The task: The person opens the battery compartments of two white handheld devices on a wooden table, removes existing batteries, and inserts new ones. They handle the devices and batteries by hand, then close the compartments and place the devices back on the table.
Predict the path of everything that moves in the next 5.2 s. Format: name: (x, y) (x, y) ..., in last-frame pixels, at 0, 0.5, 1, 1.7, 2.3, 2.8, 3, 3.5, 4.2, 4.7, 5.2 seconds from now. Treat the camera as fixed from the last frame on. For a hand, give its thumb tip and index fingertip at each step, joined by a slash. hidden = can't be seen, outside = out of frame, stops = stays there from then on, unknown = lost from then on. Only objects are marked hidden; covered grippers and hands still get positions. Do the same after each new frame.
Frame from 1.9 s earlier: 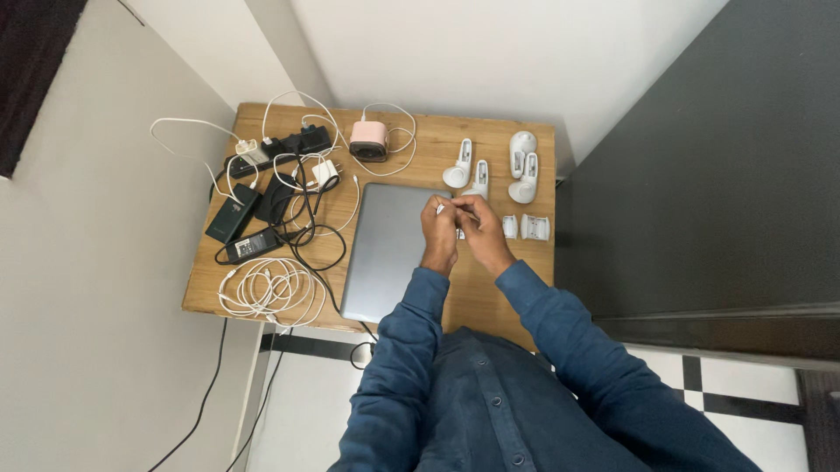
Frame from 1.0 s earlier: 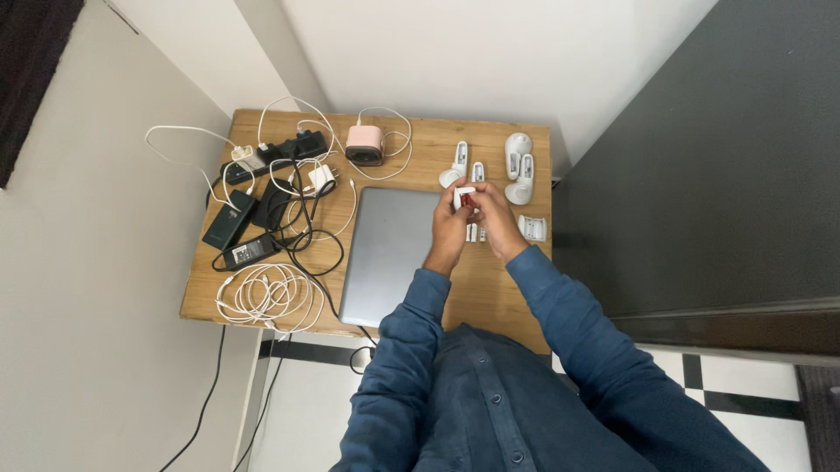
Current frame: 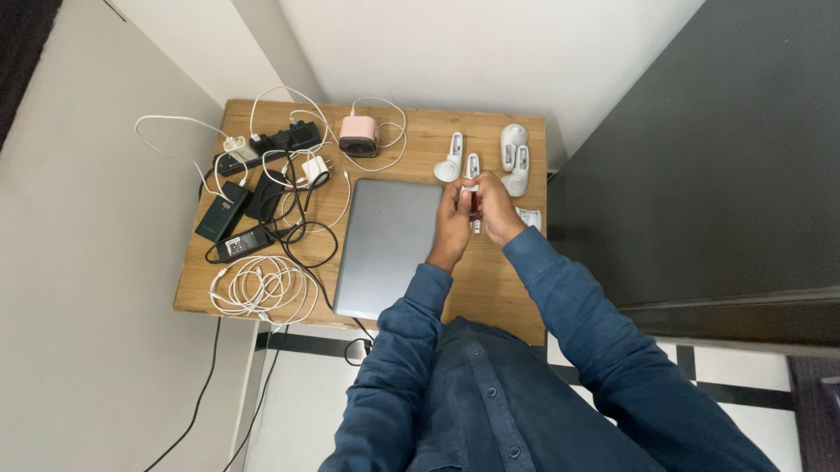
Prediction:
white battery holder: (471, 197) (475, 198) (466, 186) (469, 188) (469, 189) (460, 190) (460, 190) (457, 193) (455, 199) (452, 199) (458, 191)
red battery: hidden hidden hidden hidden (474, 189) (494, 197) (499, 196) (493, 199) (484, 203) (479, 201) (486, 199)
left hand: (467, 191)/(474, 184) (467, 193)/(475, 184) (467, 187)/(465, 173) (467, 190)/(469, 176) (456, 182)/(460, 169) (442, 181)/(454, 167) (447, 179)/(456, 166) (451, 187)/(458, 171) (446, 187)/(453, 185) (444, 199)/(451, 179) (434, 186)/(449, 167)
right hand: (480, 181)/(469, 185) (483, 193)/(474, 186) (474, 184)/(468, 174) (475, 187)/(477, 176) (489, 178)/(482, 169) (501, 177)/(490, 169) (505, 170)/(487, 166) (475, 182)/(463, 176) (456, 205)/(452, 188) (453, 195)/(453, 182) (453, 201)/(460, 189)

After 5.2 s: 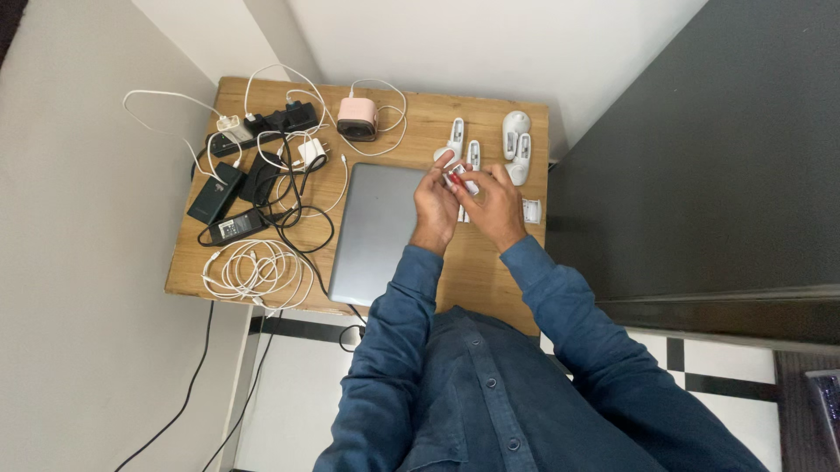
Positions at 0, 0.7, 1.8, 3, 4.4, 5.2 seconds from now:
white battery holder: (461, 178) (462, 184) (447, 220) (449, 217) (442, 232) (491, 244)
red battery: (489, 187) (498, 185) hidden hidden (464, 237) hidden
red battery: (457, 180) (470, 175) (479, 216) stops
left hand: (435, 172)/(451, 153) (453, 181)/(458, 158) (436, 209)/(437, 198) (439, 204)/(442, 196) (433, 220)/(435, 211) (489, 234)/(493, 223)
right hand: (456, 189)/(463, 176) (472, 179)/(471, 179) (480, 214)/(481, 221) (476, 211)/(482, 215) (458, 235)/(467, 230) (500, 242)/(501, 237)

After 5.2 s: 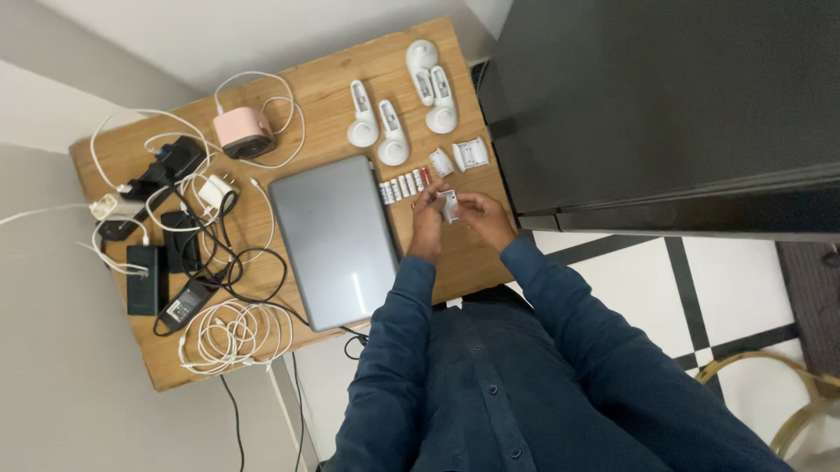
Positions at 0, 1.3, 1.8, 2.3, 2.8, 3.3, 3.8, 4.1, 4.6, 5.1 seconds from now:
white battery cover: (441, 161) (437, 164) (434, 163) (434, 167) (468, 166) (470, 177) (467, 194) stops
left hand: (442, 198)/(442, 181) (428, 207)/(425, 193) (422, 203)/(418, 191) (417, 202)/(415, 190) (434, 192)/(428, 175) (438, 192)/(433, 177) (427, 191)/(422, 176) (409, 196)/(401, 180) (380, 205)/(373, 189) (376, 198)/(371, 184)
right hand: (456, 209)/(455, 198) (440, 165)/(449, 163) (441, 158)/(446, 157) (433, 165)/(442, 158) (469, 170)/(473, 161) (469, 177)/(475, 157) (475, 184)/(484, 171) (463, 185)/(465, 180) (429, 192)/(433, 173) (398, 165)/(416, 135)

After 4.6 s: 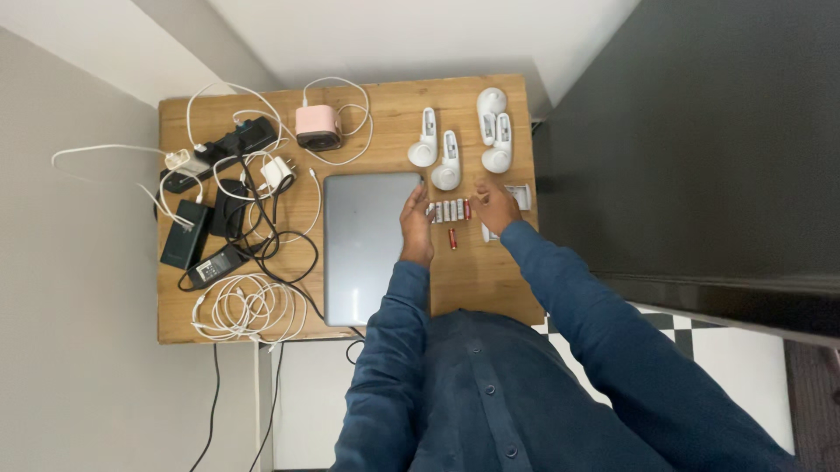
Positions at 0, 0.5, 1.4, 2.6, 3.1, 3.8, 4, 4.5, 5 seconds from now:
white handheld controller: (448, 164) (448, 164) (459, 168) (460, 160) (434, 155) (440, 154) (441, 163) (437, 168) (429, 173)
left hand: (425, 200)/(421, 187) (422, 195)/(418, 184) (419, 190)/(417, 178) (430, 164)/(429, 152) (429, 152)/(427, 138) (432, 148)/(434, 133) (441, 153)/(432, 135) (410, 157)/(446, 149) (402, 159)/(436, 157)
right hand: (472, 198)/(479, 184) (448, 171)/(470, 150) (454, 158)/(465, 166) (471, 173)/(468, 151) (449, 195)/(457, 171) (458, 184)/(454, 161) (454, 188)/(450, 167) (462, 174)/(463, 162) (469, 167)/(469, 157)

